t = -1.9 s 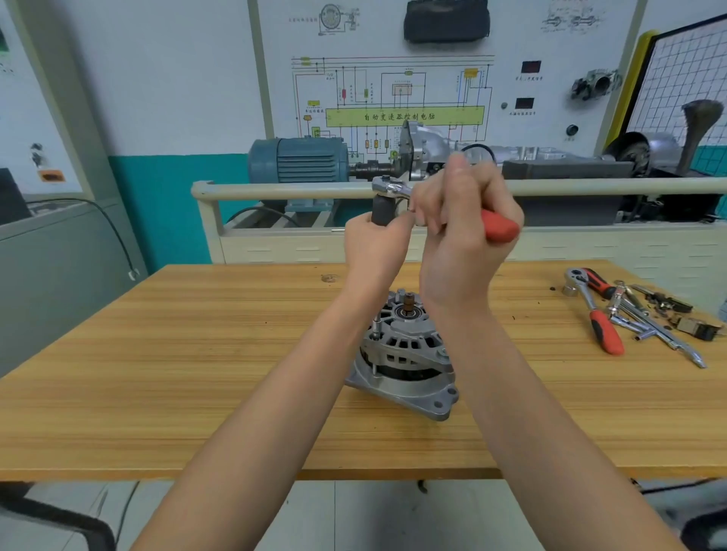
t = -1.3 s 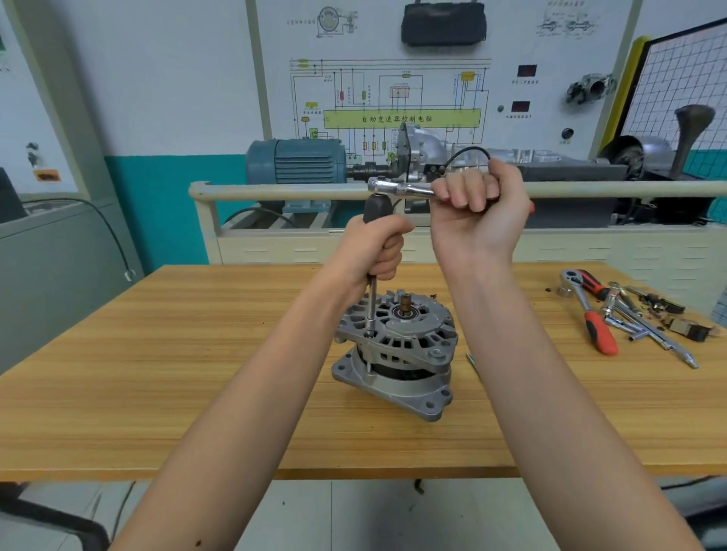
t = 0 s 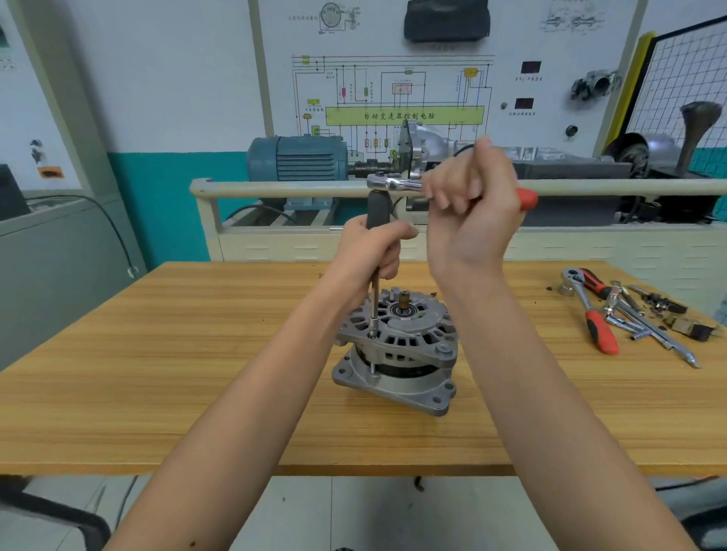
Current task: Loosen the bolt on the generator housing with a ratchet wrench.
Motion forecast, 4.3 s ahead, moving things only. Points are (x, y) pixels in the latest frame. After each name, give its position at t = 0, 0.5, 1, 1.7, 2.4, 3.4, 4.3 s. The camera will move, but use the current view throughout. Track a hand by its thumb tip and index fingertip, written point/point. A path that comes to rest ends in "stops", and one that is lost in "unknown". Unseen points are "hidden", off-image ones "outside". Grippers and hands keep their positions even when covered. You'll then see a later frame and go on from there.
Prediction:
red-handled ratchet wrench: (450, 190) (453, 194) (448, 185) (464, 190) (455, 204) (448, 186) (438, 186)
left hand: (409, 236)/(387, 239) (406, 234)/(388, 240) (425, 231)/(401, 243) (423, 226)/(398, 238) (413, 232)/(396, 235) (418, 237)/(393, 244) (417, 220)/(399, 231)
right hand: (463, 140)/(467, 190) (467, 148)/(476, 189) (479, 147)/(503, 183) (481, 138)/(495, 185) (462, 152)/(469, 197) (484, 149)/(506, 188) (472, 150)/(494, 186)

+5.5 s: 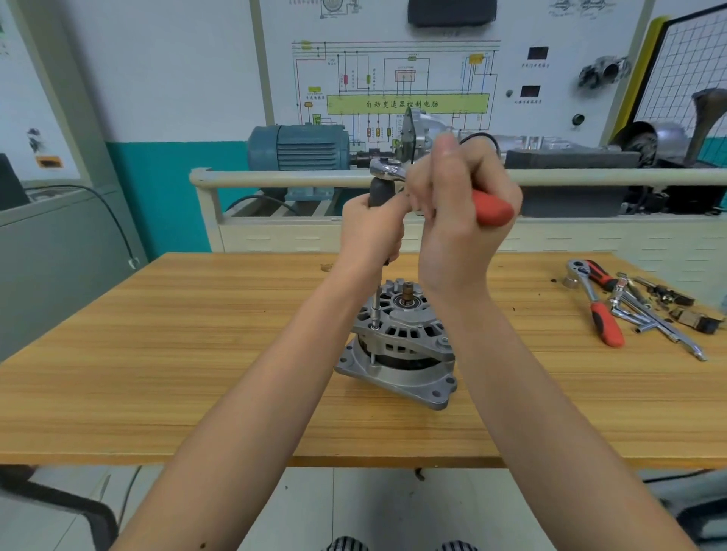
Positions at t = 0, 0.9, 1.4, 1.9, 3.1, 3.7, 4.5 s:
red-handled ratchet wrench: (440, 189) (449, 186) (464, 172) (480, 177) (473, 176) (458, 170) (466, 173)
black-handled socket driver: (379, 233) (391, 232) (394, 233) stops
left hand: (408, 207)/(392, 214) (418, 211)/(403, 220) (436, 214)/(398, 232) (430, 224)/(405, 228) (432, 205)/(401, 222) (441, 217)/(406, 230) (446, 223)/(401, 235)
right hand: (436, 134)/(443, 179) (440, 129)/(451, 172) (501, 133)/(526, 175) (495, 119)/(496, 179) (503, 135)/(524, 178) (500, 126)/(525, 170) (505, 136)/(527, 173)

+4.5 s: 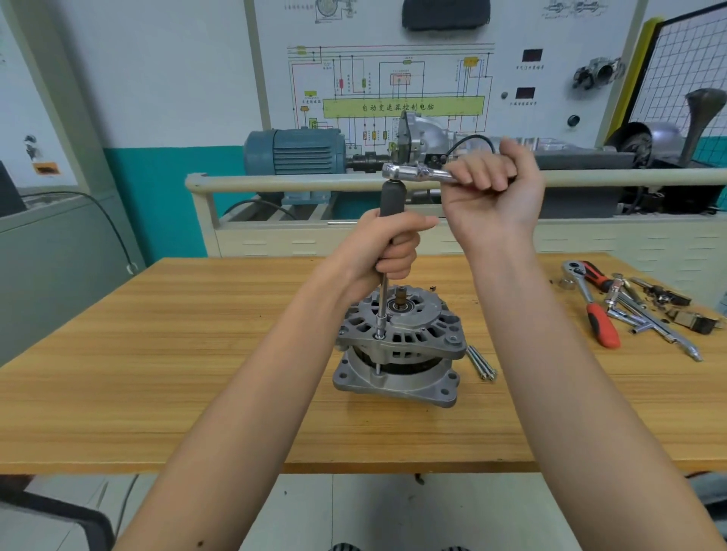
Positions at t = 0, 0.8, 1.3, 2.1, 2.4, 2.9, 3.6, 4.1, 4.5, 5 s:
red-handled ratchet wrench: (454, 177) (458, 182) (450, 174) (454, 173) (465, 179) (453, 171) (457, 175) (452, 185) (472, 176) (459, 173)
left hand: (436, 227)/(390, 240) (416, 229)/(381, 240) (419, 232)/(389, 240) (432, 216)/(402, 239) (419, 215)/(391, 230) (435, 210)/(403, 228) (432, 214)/(410, 230) (413, 218)/(392, 221) (423, 209)/(399, 224) (434, 216)/(413, 231)
right hand: (493, 140)/(514, 176) (487, 146)/(504, 188) (476, 127)/(495, 172) (495, 128)/(515, 172) (488, 126)/(493, 176) (496, 123)/(519, 167) (500, 136)/(521, 178) (456, 132)/(466, 172) (498, 132)/(512, 175) (497, 127)/(518, 172)

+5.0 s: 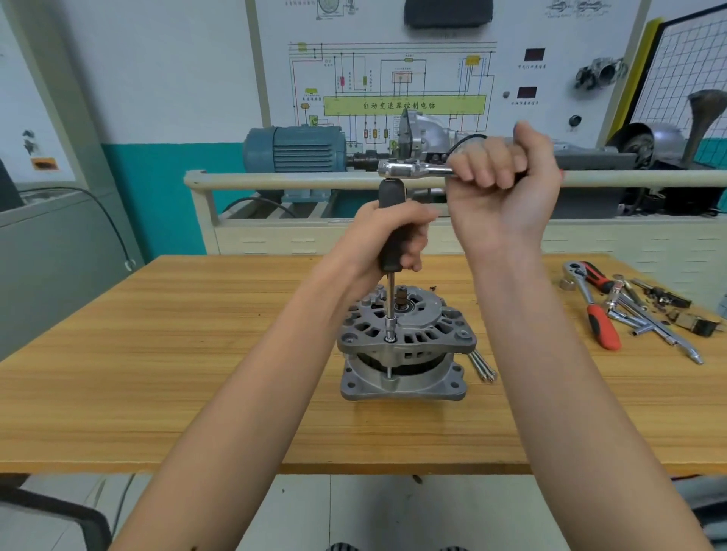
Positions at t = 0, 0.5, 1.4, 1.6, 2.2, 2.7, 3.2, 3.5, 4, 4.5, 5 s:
red-handled ratchet wrench: (462, 173) (457, 185) (470, 172) (457, 170) (477, 172) (471, 184) (455, 176) (446, 186) (463, 177) (452, 171) (433, 182)
black-handled socket driver: (391, 236) (389, 236) (390, 235) (392, 236) (394, 236) (389, 235) (385, 235) (375, 234) (381, 232) (378, 234) (371, 234)
left hand: (437, 216)/(415, 231) (420, 212)/(404, 223) (433, 223)/(403, 235) (441, 218)/(396, 241) (437, 225)/(408, 240) (416, 222)/(399, 226) (432, 217)/(387, 236) (407, 213)/(390, 222) (416, 222)/(388, 236) (419, 216)/(398, 228) (395, 198)/(377, 215)
right hand: (501, 126)/(523, 172) (459, 132)/(470, 171) (497, 120)/(516, 171) (494, 128)/(520, 169) (505, 118)/(524, 171) (484, 128)/(489, 178) (498, 140)/(520, 177) (455, 134)/(462, 175) (490, 131)/(501, 176) (486, 130)/(507, 169) (437, 129)/(443, 166)

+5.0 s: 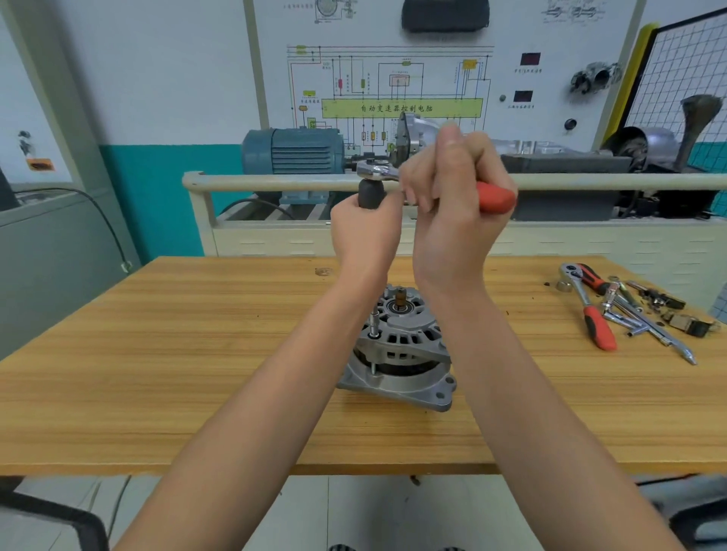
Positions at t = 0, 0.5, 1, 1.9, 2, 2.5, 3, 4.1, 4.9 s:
red-handled ratchet wrench: (434, 184) (454, 177) (450, 173) (448, 175) (451, 178) (451, 177) (459, 178) (452, 183) (469, 179)
black-handled socket driver: (371, 235) (375, 236) (375, 236) (378, 235) (378, 234) (371, 232) (384, 236) stops
left hand: (395, 201)/(378, 217) (413, 211)/(381, 226) (410, 217)/(389, 225) (418, 218)/(399, 230) (421, 220)/(395, 234) (406, 224)/(385, 226) (413, 225)/(396, 238) (413, 208)/(397, 223) (418, 217)/(400, 225)
right hand: (437, 132)/(444, 169) (484, 131)/(492, 174) (481, 128)/(501, 170) (486, 140)/(507, 177) (489, 144)/(510, 182) (467, 123)/(476, 171) (471, 124)/(476, 169) (454, 125)/(467, 172) (483, 116)/(487, 176)

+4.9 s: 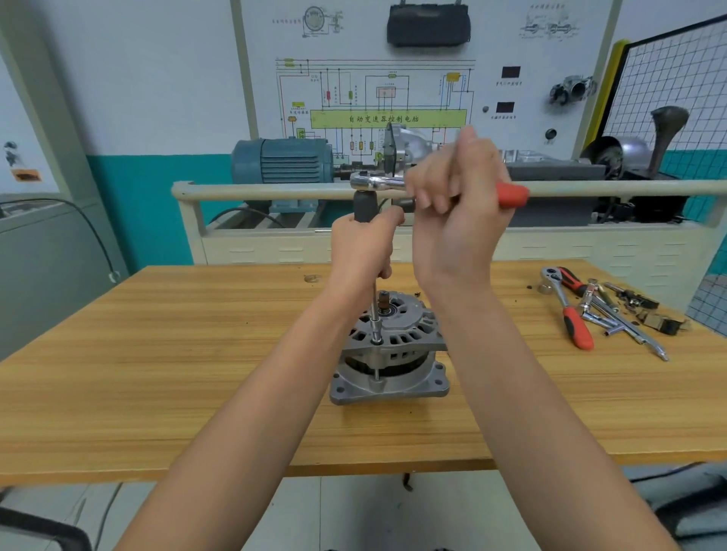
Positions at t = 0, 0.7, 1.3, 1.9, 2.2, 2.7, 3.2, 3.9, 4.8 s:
red-handled ratchet wrench: (436, 187) (445, 182) (418, 182) (427, 182) (425, 186) (419, 181) (422, 187) (414, 189) (421, 180)
black-handled socket driver: (369, 244) (383, 243) (360, 243) stops
silver generator: (390, 350) (395, 350) (378, 349) stops
left hand: (397, 223)/(379, 231) (413, 221)/(393, 229) (412, 225)/(381, 241) (394, 221)/(374, 232) (383, 218)/(362, 230) (393, 220)/(371, 234) (386, 217)/(369, 228) (380, 223)/(360, 230) (397, 233)/(369, 242)
right hand: (447, 131)/(451, 185) (480, 141)/(501, 178) (454, 148)/(473, 178) (457, 144)/(473, 180) (449, 145)/(455, 184) (453, 144)/(469, 178) (438, 136)/(442, 176) (426, 141)/(431, 181) (451, 136)/(469, 178)

